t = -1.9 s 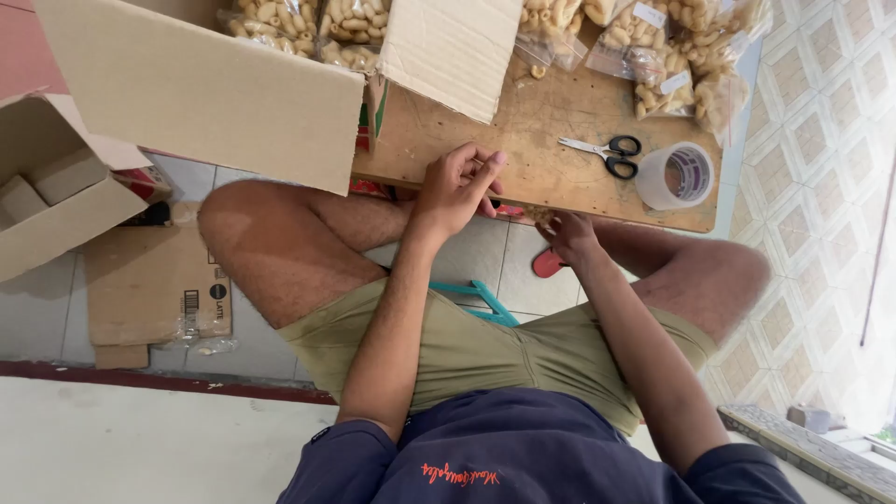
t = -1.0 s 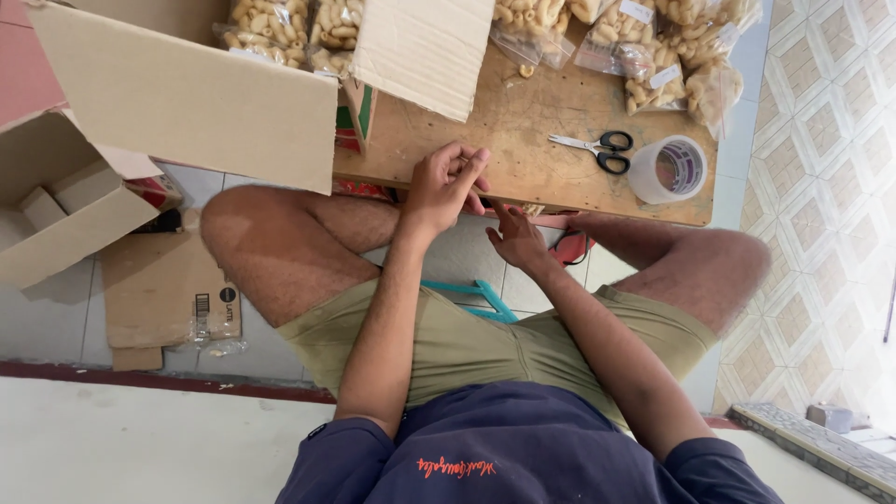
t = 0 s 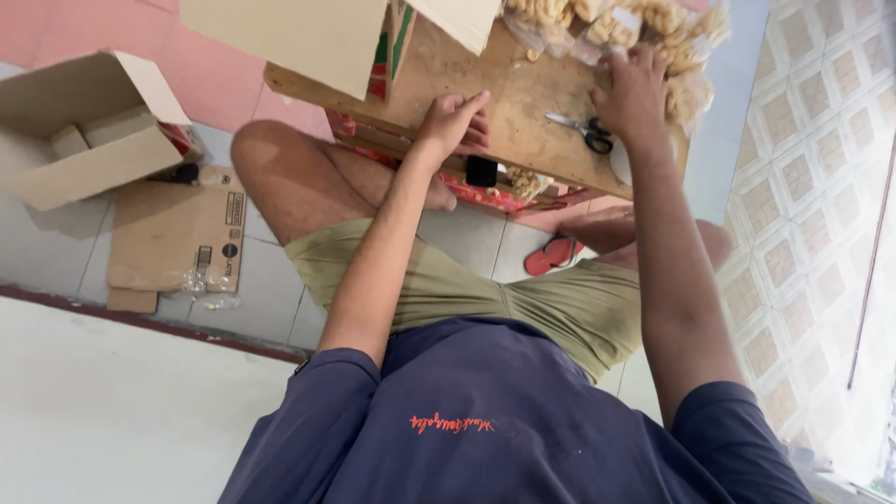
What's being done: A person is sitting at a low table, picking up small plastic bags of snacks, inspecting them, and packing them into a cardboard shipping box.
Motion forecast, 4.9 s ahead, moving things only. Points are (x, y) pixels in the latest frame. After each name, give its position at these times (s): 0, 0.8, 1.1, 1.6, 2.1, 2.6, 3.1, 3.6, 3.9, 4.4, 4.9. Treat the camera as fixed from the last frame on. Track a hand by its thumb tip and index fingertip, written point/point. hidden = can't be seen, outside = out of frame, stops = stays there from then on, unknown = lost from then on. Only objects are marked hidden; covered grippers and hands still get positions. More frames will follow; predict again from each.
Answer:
small labelled snack bag: (610, 28) (609, 43) (598, 53) (604, 71) (608, 70) (602, 82) (593, 70) (596, 69) (593, 73) (567, 96) (545, 95)
left hand: (489, 93)/(485, 117) (489, 80)/(490, 109) (488, 80)/(490, 110) (609, 66)/(613, 25) (597, 113)/(595, 70) (584, 78)/(586, 51) (592, 81)/(586, 64) (583, 68)/(584, 59) (580, 76)/(574, 78) (549, 80)/(530, 115) (526, 69)/(508, 104)
right hand: (593, 88)/(600, 63) (582, 93)/(598, 68) (601, 71)/(611, 64) (660, 42)/(653, 47) (558, 124)/(583, 107) (622, 83)/(585, 86) (616, 77)/(600, 73) (620, 76)/(597, 88) (612, 81)/(600, 92) (607, 82)/(587, 100) (580, 106)/(539, 94)

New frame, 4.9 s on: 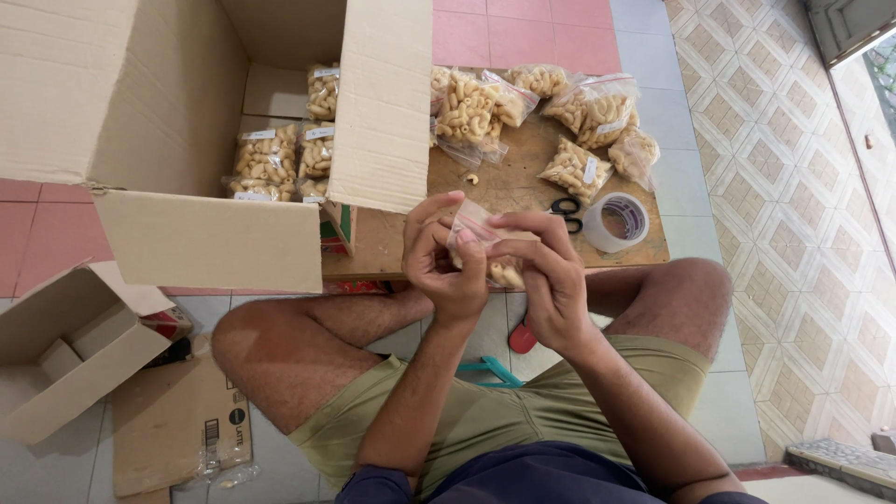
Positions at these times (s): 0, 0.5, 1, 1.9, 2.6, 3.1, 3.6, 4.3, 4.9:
large open cardboard box: (235, 112) (235, 112) (235, 112) (235, 112) (195, 124) (187, 127) (221, 113) (227, 83) (248, 90)
small labelled snack bag: (496, 255) (494, 274) (568, 241) (400, 236) (260, 92) (261, 101) (270, 85) stops
left hand: (468, 228)/(462, 259) (467, 227)/(467, 257) (561, 293)/(521, 178) (381, 247)/(372, 222) (337, 212)/(317, 192) (336, 212)/(320, 188) (344, 203)/(309, 194) (354, 141)/(315, 103) (371, 138)/(339, 133)
right hand: (535, 251)/(490, 253) (471, 313)/(483, 247) (529, 287)/(585, 184) (415, 264)/(385, 209) (251, 83)/(250, 60) (261, 83)/(261, 75) (320, 134)/(286, 102) (609, 168)/(602, 163) (583, 204)/(619, 166)

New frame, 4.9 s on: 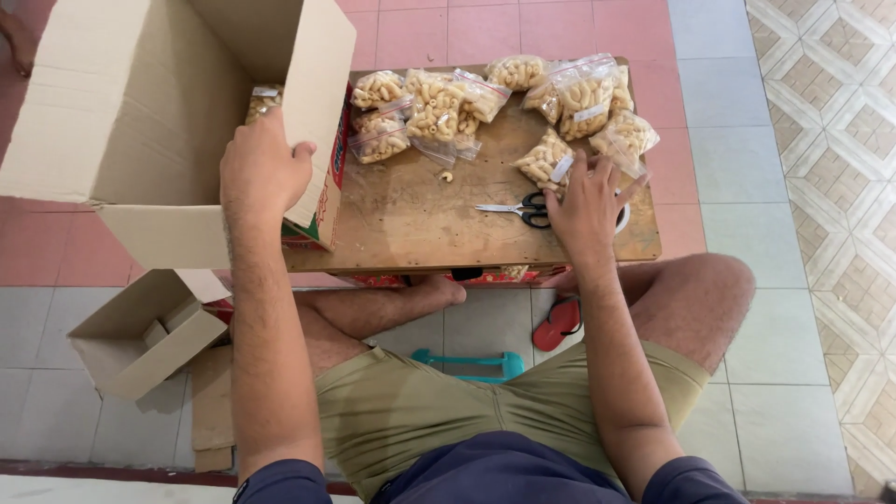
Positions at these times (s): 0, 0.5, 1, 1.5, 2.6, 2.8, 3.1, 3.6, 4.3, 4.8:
large open cardboard box: (196, 112) (207, 108) (207, 104) (209, 110) (231, 107) stops
small labelled snack bag: (547, 160) (554, 155) (530, 177) (550, 179) (501, 198) (504, 195) (511, 201) (516, 198) (522, 204) (503, 211)
left hand: (310, 143)/(285, 141) (309, 142)/(283, 138) (310, 143)/(283, 138) (313, 147)/(281, 130) (519, 218)/(497, 185) (520, 217)/(499, 186) (523, 220)/(505, 189) (538, 215)/(525, 198) (534, 209)/(531, 214) (496, 215)/(500, 212)
right hand: (546, 194)/(581, 153) (550, 180)/(573, 155) (527, 198)/(554, 156) (566, 166)/(588, 140) (538, 197)/(530, 198) (550, 187)/(532, 200) (558, 188)/(539, 197) (542, 197)/(539, 205) (559, 192)/(548, 205) (540, 227)/(536, 183)

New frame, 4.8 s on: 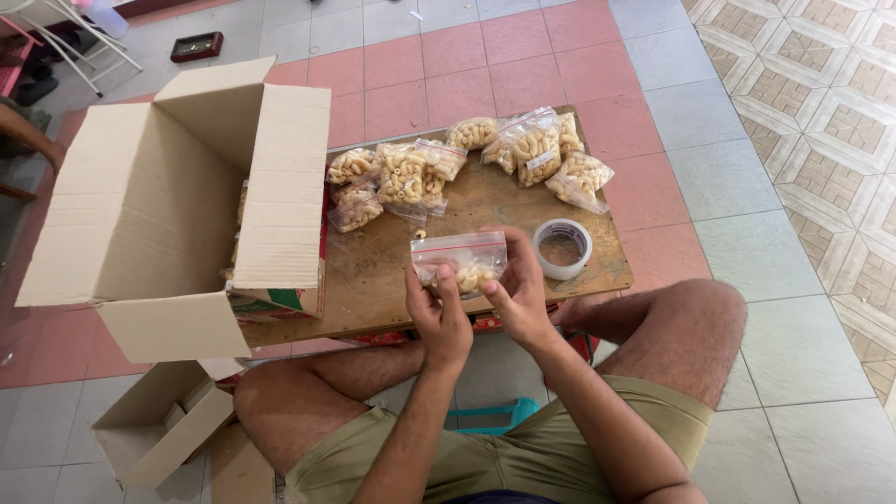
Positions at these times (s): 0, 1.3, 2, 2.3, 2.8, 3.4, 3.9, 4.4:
large open cardboard box: (193, 213) (193, 213) (193, 213) (193, 213) (193, 213) (193, 213) (147, 251) (133, 256)
small labelled snack bag: (461, 263) (453, 288) (467, 295) (510, 283) (486, 270) (391, 313) (411, 179) (210, 249)
left hand: (444, 269)/(450, 265) (430, 273)/(432, 305) (453, 254)/(443, 250) (516, 299)/(489, 243) (492, 301)/(449, 236) (372, 314)/(382, 300) (202, 297)/(205, 278) (188, 314)/(212, 296)
right hand: (480, 276)/(478, 235) (483, 322)/(450, 284) (456, 326)/(467, 271) (500, 323)/(508, 259) (496, 298)/(520, 232) (414, 322)/(403, 294) (414, 177)/(405, 140) (227, 251)/(207, 235)

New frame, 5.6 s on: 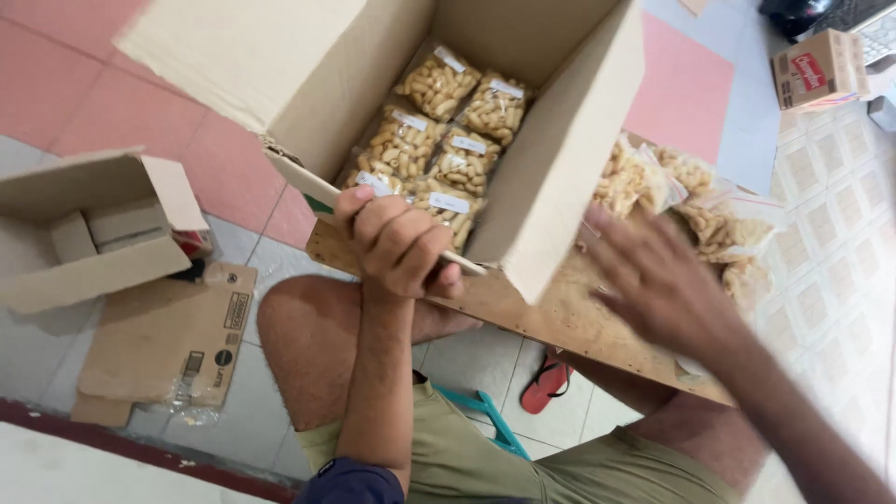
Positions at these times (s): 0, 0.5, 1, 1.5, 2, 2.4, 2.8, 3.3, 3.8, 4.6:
large open cardboard box: (413, 119) (469, 147) (522, 146) (432, 129) (441, 116) (440, 110) (434, 116) (452, 121) (543, 134) (557, 149)
small zip snack bag with red seal: (549, 181) (549, 181) (549, 181) (549, 181) (529, 298) (594, 317) (633, 314) (721, 354) (803, 382) (796, 394)
small labelled snack bag: (615, 147) (615, 147) (615, 147) (567, 131) (541, 226) (586, 260) (607, 267) stops
left hand: (454, 272)/(442, 235) (449, 258)/(418, 222) (561, 265)/(466, 222) (489, 197)/(493, 179) (516, 200)/(504, 192) (523, 199)/(505, 195) (522, 205)/(502, 198) (525, 209)/(499, 201) (578, 236)/(562, 172) (820, 395)/(813, 381)
right hand: (583, 308)/(585, 245) (686, 439)/(661, 451) (630, 202)/(634, 183) (556, 173)/(580, 111) (510, 309)/(520, 248) (573, 338)/(581, 280) (619, 349)/(653, 290) (748, 344)/(757, 334) (822, 376)/(862, 341) (766, 398)/(766, 369)

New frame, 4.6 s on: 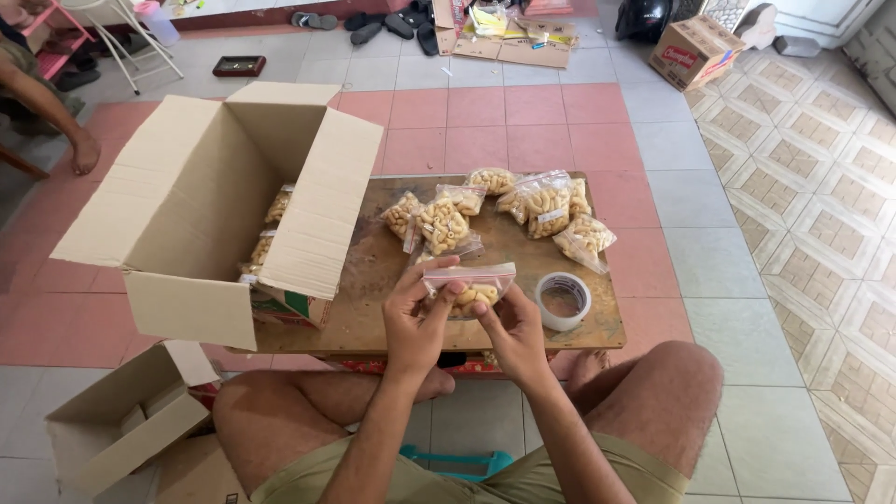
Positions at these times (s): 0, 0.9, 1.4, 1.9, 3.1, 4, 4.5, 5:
small zip snack bag with red seal: (470, 288) (482, 287) (489, 289) (482, 291) (485, 293) (470, 289) (475, 294) (475, 301)
left hand: (461, 279)/(463, 273) (452, 289)/(453, 289) (466, 292)/(464, 281) (457, 288)/(457, 289) (452, 290)/(450, 294) (452, 282)/(449, 285) (469, 290)/(465, 292) (460, 294)/(465, 314)
right hand: (473, 303)/(471, 284) (490, 290)/(488, 283) (497, 287)/(492, 288) (479, 295)/(474, 285) (472, 294)/(479, 307) (473, 287)/(476, 281) (494, 283)/(496, 272) (506, 290)/(483, 281)

